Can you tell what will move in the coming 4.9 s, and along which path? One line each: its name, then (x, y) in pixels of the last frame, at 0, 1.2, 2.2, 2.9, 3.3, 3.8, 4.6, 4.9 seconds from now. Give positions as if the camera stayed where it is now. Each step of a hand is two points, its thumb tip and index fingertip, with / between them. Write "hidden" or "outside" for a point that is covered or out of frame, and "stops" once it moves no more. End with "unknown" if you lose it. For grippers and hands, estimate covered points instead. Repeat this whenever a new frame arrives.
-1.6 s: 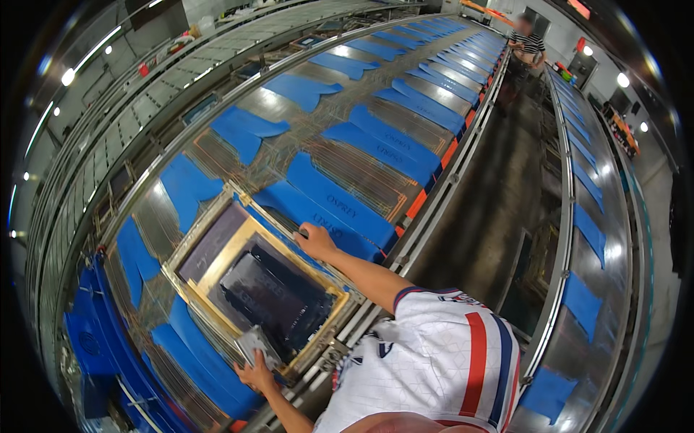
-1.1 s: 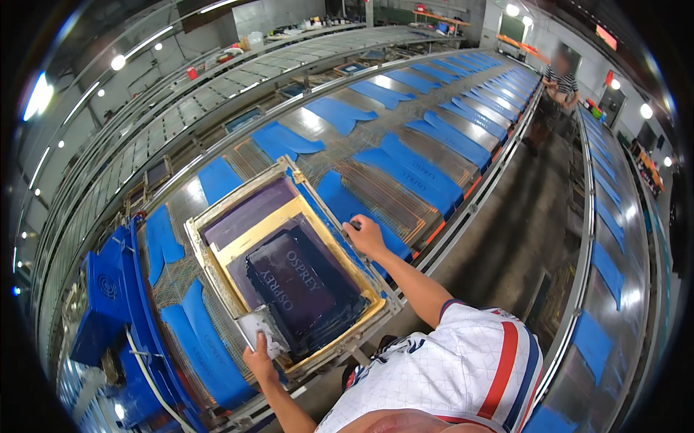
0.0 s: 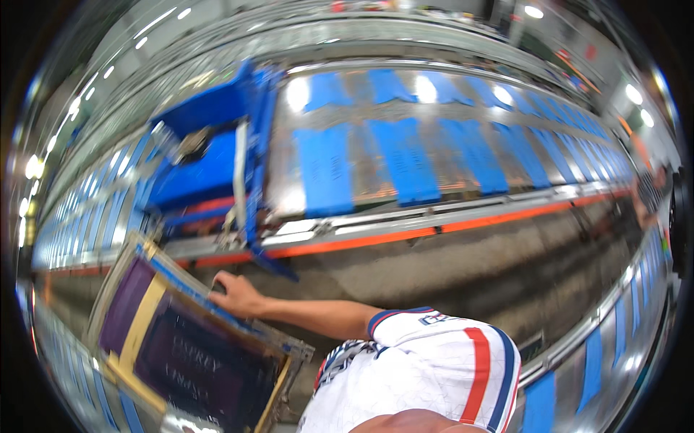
screen printing frame: (190, 349) (185, 332) (149, 318) (153, 316) (174, 293) (194, 281) (204, 282) (205, 283)
metal-handled squeegee: (193, 424) hidden (132, 375) (127, 345) (152, 312) (176, 307) (201, 314) (197, 262)
left hand: (184, 410)/(185, 407) (158, 363)/(159, 359) (124, 376)/(128, 374) (124, 348)/(129, 339) (145, 312)/(156, 305) (177, 313)/(172, 311) (197, 320)/(196, 312) (194, 269)/(192, 262)
right hand: (210, 295)/(215, 284) (198, 301)/(205, 287) (163, 277)/(171, 272) (193, 281)/(201, 276) (229, 265)/(241, 261) (246, 266)/(254, 264) (250, 268)/(257, 265) (250, 271)/(256, 270)

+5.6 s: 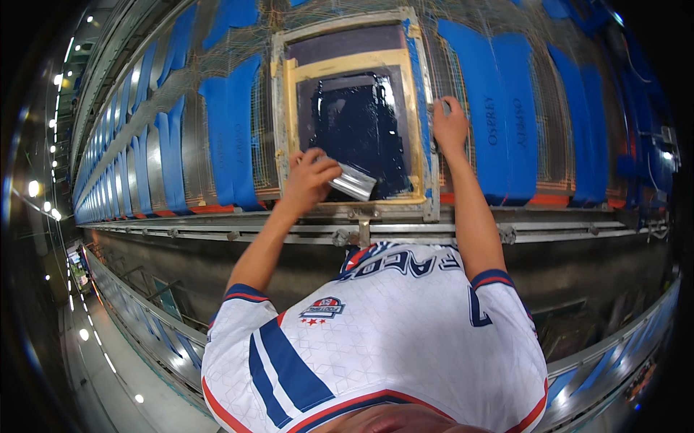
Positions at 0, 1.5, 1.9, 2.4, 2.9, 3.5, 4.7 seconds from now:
metal-handled squeegee: (347, 180) (311, 103) (358, 126) (356, 81) (368, 175) (362, 80) (363, 82)
left hand: (325, 182)/(339, 171) (315, 112)/(306, 115) (350, 134)/(348, 126) (349, 89)/(347, 80) (360, 183)/(360, 168) (352, 90)/(348, 80) (353, 94)/(350, 83)
right hand: (436, 100)/(441, 98) (440, 105)/(445, 105) (441, 112)/(453, 106) (371, 88)/(375, 80) (386, 177)/(382, 168) (379, 87)/(381, 79) (378, 92)/(381, 84)

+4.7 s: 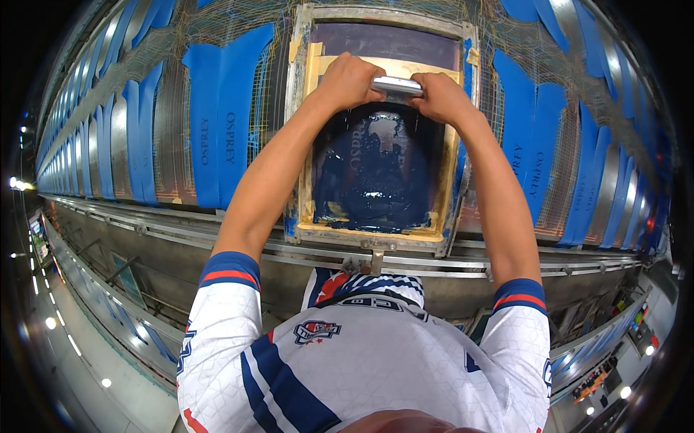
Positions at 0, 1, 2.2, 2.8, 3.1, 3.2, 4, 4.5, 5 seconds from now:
screen printing frame: (382, 130) (378, 123) (251, 126) (241, 127) stops
metal-handled squeegee: (395, 86) (384, 199) (234, 198) (230, 90) (238, 115) (235, 155) (243, 79) (237, 190) (243, 82)
left hand: (380, 96)/(379, 82) (363, 203)/(368, 192) (221, 202)/(219, 194) (226, 102)/(221, 95) (230, 124)/(225, 119) (227, 157)/(222, 155) (234, 90)/(231, 82) (227, 193)/(225, 188) (234, 96)/(230, 89)
right hand: (410, 101)/(413, 93) (476, 127)/(477, 130) (325, 114)/(335, 119) (231, 97)/(244, 80) (249, 125)/(253, 117) (251, 159)/(250, 152) (251, 87)/(257, 77) (253, 195)/(246, 186) (251, 93)/(258, 83)

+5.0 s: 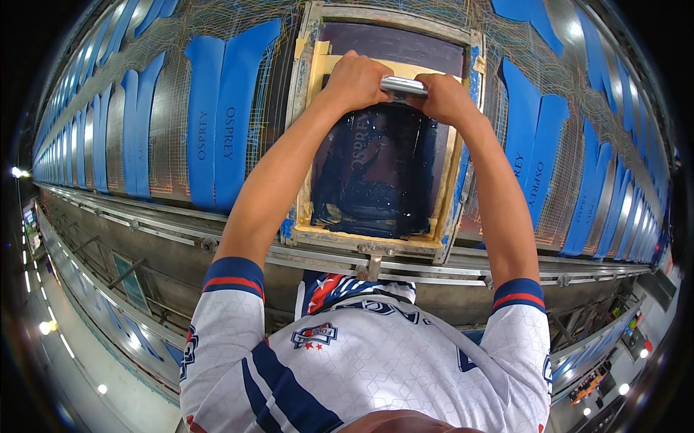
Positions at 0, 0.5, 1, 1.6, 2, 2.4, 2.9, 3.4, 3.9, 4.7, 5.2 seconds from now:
screen printing frame: (385, 132) (385, 132) (382, 132) (244, 120) (236, 121) (244, 122) (236, 124) stops
metal-handled squeegee: (401, 86) (388, 184) (387, 206) (238, 180) (228, 204) (234, 131) (238, 85) (231, 166) (241, 74) (238, 90) (242, 113)
left hand: (387, 98)/(383, 88) (373, 180)/(371, 175) (362, 208)/(368, 198) (233, 184)/(231, 181) (217, 203)/(216, 199) (226, 141)/(220, 133) (231, 97)/(227, 89) (221, 166)/(217, 162) (233, 87)/(230, 82) (229, 104)/(224, 97) (233, 124)/(227, 118)
right hand: (411, 101)/(417, 92) (402, 189)/(406, 179) (484, 139)/(488, 141) (341, 104)/(352, 106) (330, 105)/(342, 106) (311, 105)/(325, 100) (247, 96)/(254, 87) (246, 169)/(244, 162) (249, 84)/(257, 74) (247, 101)/(253, 91) (251, 123)/(254, 115)

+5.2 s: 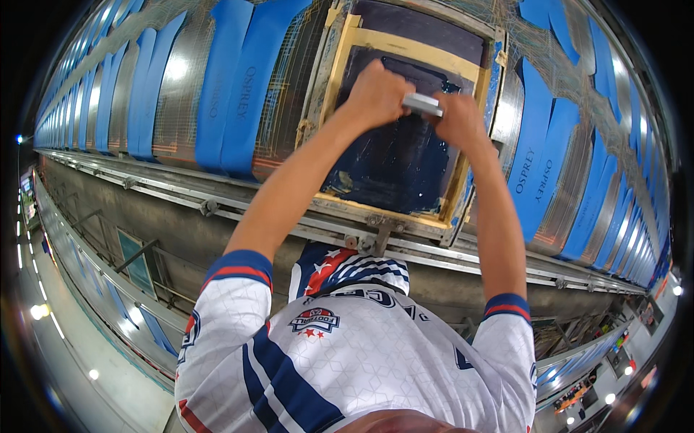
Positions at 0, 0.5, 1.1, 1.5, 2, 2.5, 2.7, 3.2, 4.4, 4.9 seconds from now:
screen printing frame: (401, 114) (400, 105) (304, 86) (256, 77) (262, 86) stops
metal-handled squeegee: (421, 104) (401, 179) (294, 146) (238, 146) (258, 95) (266, 47) (259, 103) (270, 54) (273, 41) (250, 147)
left hand: (407, 111)/(400, 103) (383, 179)/(392, 162) (282, 149)/(279, 145) (234, 151)/(229, 148) (247, 103)/(240, 94) (258, 57)/(250, 50) (249, 105)/(245, 101) (260, 66)/(254, 58) (263, 53)/(257, 46) (241, 145)/(236, 140)
right hand: (428, 118)/(435, 111) (502, 128)/(508, 132) (408, 92)/(409, 96) (352, 74)/(355, 85) (338, 73)/(352, 73) (276, 57)/(287, 50) (273, 108)/(276, 100) (279, 65)/(290, 58) (280, 52)/(290, 45) (255, 151)/(263, 139)

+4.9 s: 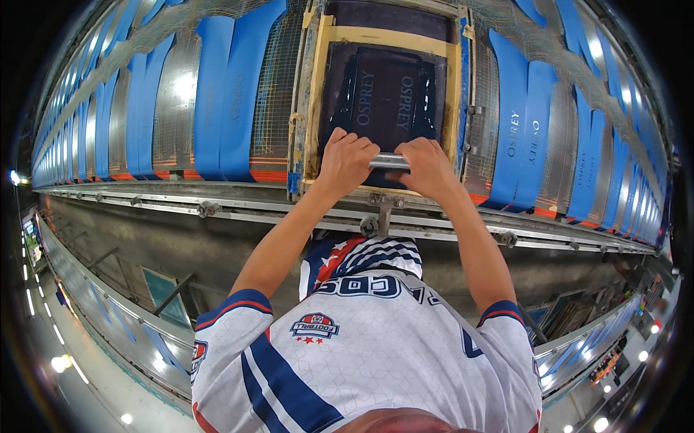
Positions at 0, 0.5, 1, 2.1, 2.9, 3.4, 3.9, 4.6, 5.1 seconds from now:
screen printing frame: (384, 97) (385, 97) (245, 94) (229, 92) (229, 92) (229, 92) (229, 92) (236, 96) (187, 99)
metal-handled squeegee: (388, 161) (389, 165) (238, 152) (243, 55) (249, 51) (238, 157) (249, 52) (234, 153) (195, 149)
left hand: (373, 160)/(372, 154) (361, 167)/(366, 159) (225, 155)/(223, 151) (238, 68)/(233, 59) (241, 63)/(234, 56) (228, 158)/(225, 152) (241, 64)/(236, 57) (223, 156)/(221, 149) (187, 154)/(185, 147)
right hand: (397, 165)/(402, 153) (484, 98)/(487, 104) (333, 73)/(340, 78) (251, 63)/(260, 53) (259, 59)/(265, 53) (250, 159)/(247, 150) (258, 59)/(264, 53) (307, 78)/(327, 73) (270, 69)/(283, 74)

